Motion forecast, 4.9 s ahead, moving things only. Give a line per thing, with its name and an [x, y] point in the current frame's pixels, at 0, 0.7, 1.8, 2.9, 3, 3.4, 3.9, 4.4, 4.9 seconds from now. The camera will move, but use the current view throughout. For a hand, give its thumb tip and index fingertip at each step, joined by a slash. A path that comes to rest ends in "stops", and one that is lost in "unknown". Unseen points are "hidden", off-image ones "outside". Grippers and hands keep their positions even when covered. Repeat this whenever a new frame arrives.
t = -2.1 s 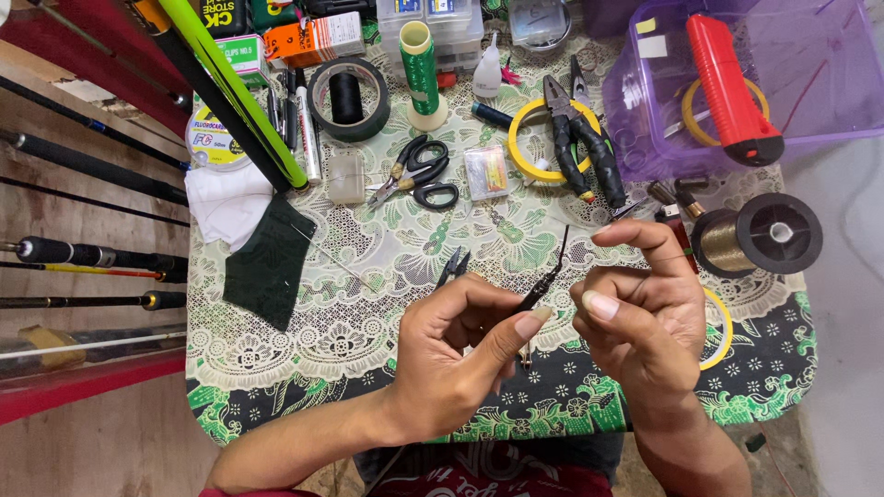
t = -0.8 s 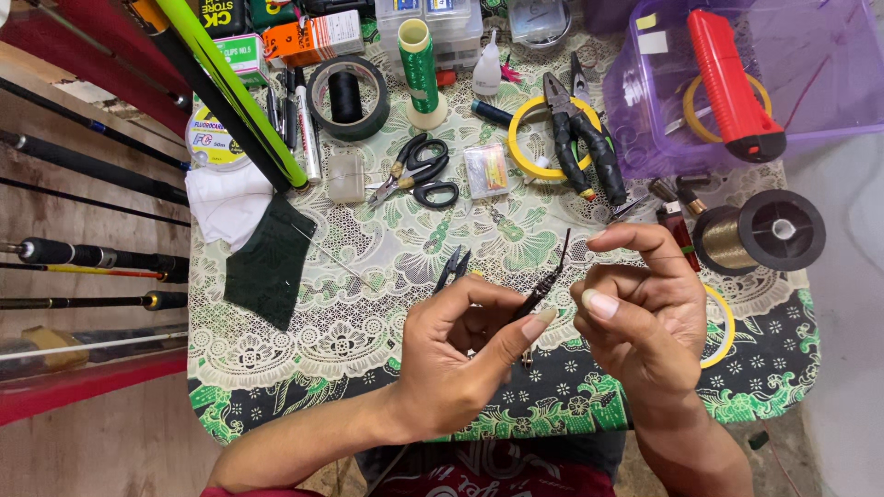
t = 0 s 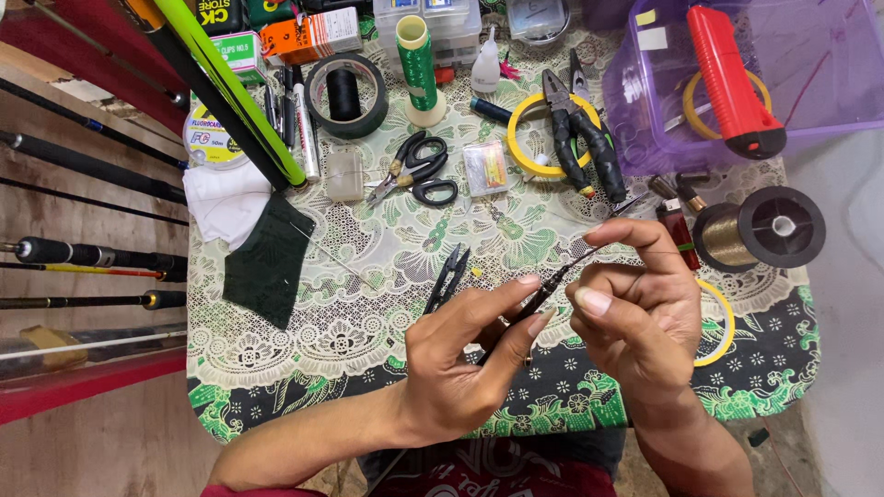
thin black fishing rod tip section: [547, 287] [544, 276] [563, 325] [524, 363] [517, 365] [498, 359] [485, 357] [479, 340] [494, 343]
black spool of gold thread: [758, 231] [758, 231] [758, 231] [718, 371] [718, 362] [723, 297] [721, 260] [733, 250] [733, 250]
left hand: [541, 322]/[529, 282] [532, 311]/[532, 279] [550, 358]/[550, 332] [515, 400]/[510, 374] [509, 403]/[503, 373] [492, 397]/[481, 372] [478, 394]/[469, 372] [476, 378]/[464, 352] [488, 378]/[478, 353]
right hand: [591, 292]/[596, 242] [586, 279]/[582, 235] [728, 362]/[641, 365] outside outside/[562, 479] [758, 316]/[786, 279] [683, 273]/[758, 212] [793, 389]/[750, 361] unknown

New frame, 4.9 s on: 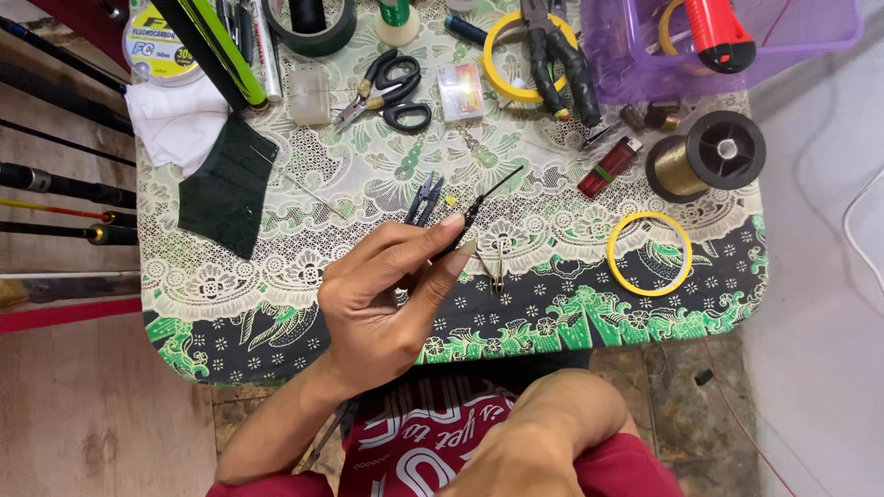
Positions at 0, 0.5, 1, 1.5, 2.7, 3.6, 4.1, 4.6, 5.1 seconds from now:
thin black fishing rod tip section: [470, 215] [466, 208] [464, 207] [454, 205] [477, 211] [471, 218] [475, 229] [485, 234] [489, 233]
left hand: [464, 255]/[453, 222] [460, 252]/[450, 217] [456, 250]/[448, 213] [448, 246]/[438, 212] [467, 246]/[460, 217] [459, 261]/[457, 218] [477, 274]/[459, 241] [473, 266]/[471, 263] [488, 277]/[466, 260]

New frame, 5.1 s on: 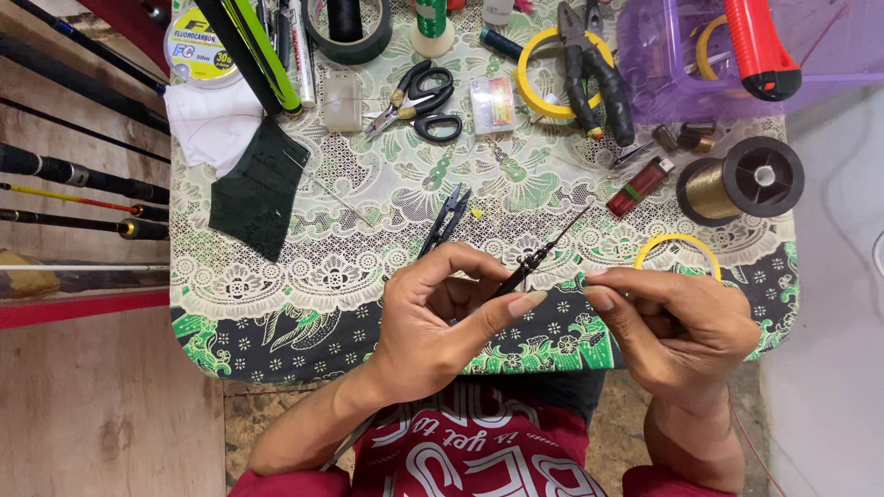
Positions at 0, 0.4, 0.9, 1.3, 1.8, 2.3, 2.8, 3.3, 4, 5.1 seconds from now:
thin black fishing rod tip section: [532, 261] [532, 265] [535, 264] [541, 269] [541, 267] [549, 270] [554, 273] [558, 271] [538, 254] [525, 244]
left hand: [529, 305]/[507, 287] [516, 299]/[509, 291] [533, 308]/[512, 287] [525, 302]/[521, 297] [537, 309]/[511, 296] [537, 308]/[534, 293] [537, 309]/[528, 303] [544, 309]/[535, 268] [518, 293]/[521, 264] [507, 281]/[514, 253]
right hand: [595, 286]/[603, 275] [604, 285]/[611, 275] [600, 286]/[608, 275] [597, 286]/[605, 273] [601, 287]/[613, 277] [600, 290]/[611, 279] [598, 290]/[607, 278] [595, 286]/[602, 275] [629, 285]/[584, 229] [564, 264]/[525, 218]

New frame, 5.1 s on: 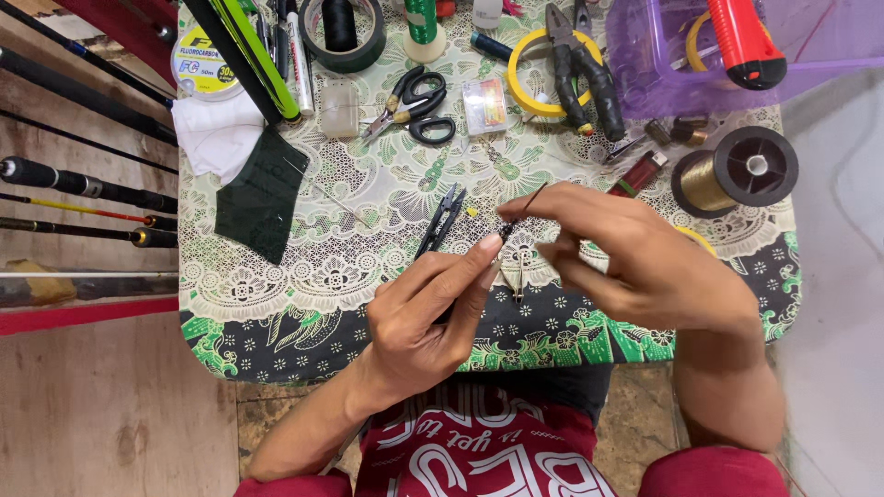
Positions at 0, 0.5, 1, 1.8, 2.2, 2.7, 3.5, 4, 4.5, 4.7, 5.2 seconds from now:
thin black fishing rod tip section: [504, 232] [506, 237] [509, 238] [505, 223] [503, 230] [513, 242] [518, 239] [521, 237] [524, 250] [526, 253] [527, 259]
left hand: [490, 269]/[492, 241] [490, 273]/[491, 247] [492, 274]/[493, 248] [488, 260]/[500, 237] [490, 269]/[489, 243] [496, 279]/[499, 251] [498, 273]/[502, 246] [504, 274]/[505, 247] [508, 287]/[508, 259] [511, 294]/[509, 258] [500, 293]/[513, 254]
right hand: [545, 252]/[504, 208] [520, 289]/[484, 243] [520, 296]/[482, 226] [860, 316]/[853, 309] [834, 348]/[846, 321] [626, 305]/[573, 254] [554, 235]/[542, 240] [568, 247]/[563, 249] [580, 276]/[600, 224] [592, 278]/[607, 224] [600, 273]/[618, 226]

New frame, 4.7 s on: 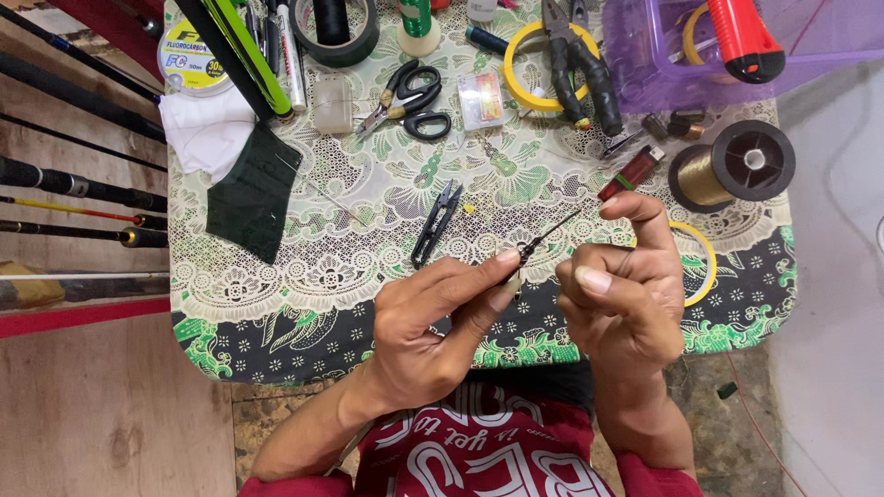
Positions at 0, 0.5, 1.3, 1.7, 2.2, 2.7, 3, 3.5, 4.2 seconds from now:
thin black fishing rod tip section: [526, 251] [527, 257] [530, 258] [530, 257] [530, 255] [537, 260] [539, 263] [530, 253] [508, 243]
left hand: [511, 293]/[509, 256] [499, 292]/[512, 252] [517, 294]/[512, 286] [508, 289]/[520, 278] [508, 288]/[519, 282] [521, 290]/[526, 274] [548, 303]/[536, 271] [554, 272]/[551, 252] [536, 261]/[527, 244]
right hand: [593, 276]/[608, 221] [601, 271]/[619, 222] [594, 268]/[609, 221] [598, 267]/[615, 221] [607, 267]/[624, 220] [603, 267]/[622, 223] [603, 267]/[623, 221] [591, 251]/[616, 210] [566, 352]/[565, 341]

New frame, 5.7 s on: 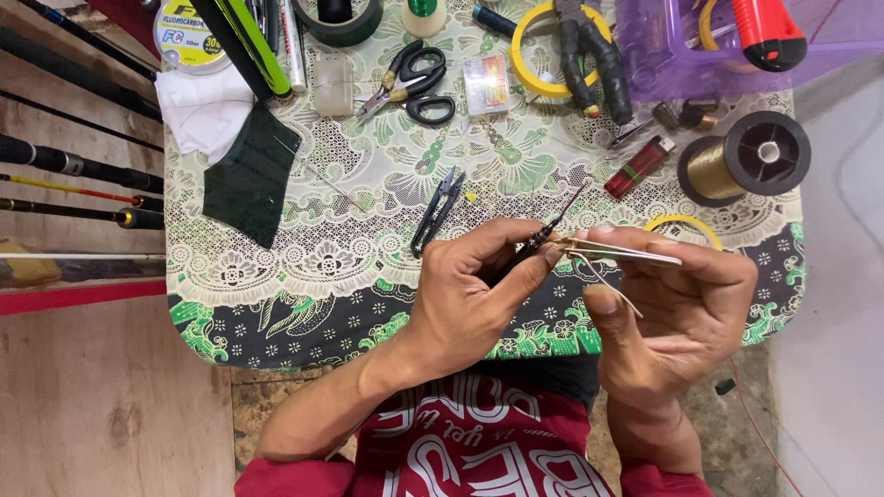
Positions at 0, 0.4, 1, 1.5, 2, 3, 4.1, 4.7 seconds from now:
thin black fishing rod tip section: [541, 236] [538, 232] [536, 232] [537, 232] [527, 228] [436, 210] [466, 196] [468, 194]
metal nail clipper: [608, 257] [597, 253] [586, 266] [586, 268] [695, 245] [540, 209] stops
left hand: [552, 255]/[550, 242] [546, 254]/[548, 235] [539, 252]/[543, 234] [538, 253]/[542, 235] [543, 247]/[538, 230] [467, 228]/[470, 222] [492, 212]/[500, 208] [496, 226]/[476, 208]
right hand: [599, 293]/[669, 259] [584, 289]/[654, 258] [566, 302]/[642, 274] [566, 302]/[637, 277] [668, 276]/[760, 256] [530, 222]/[538, 191] [546, 202]/[485, 187] [541, 211]/[540, 215]

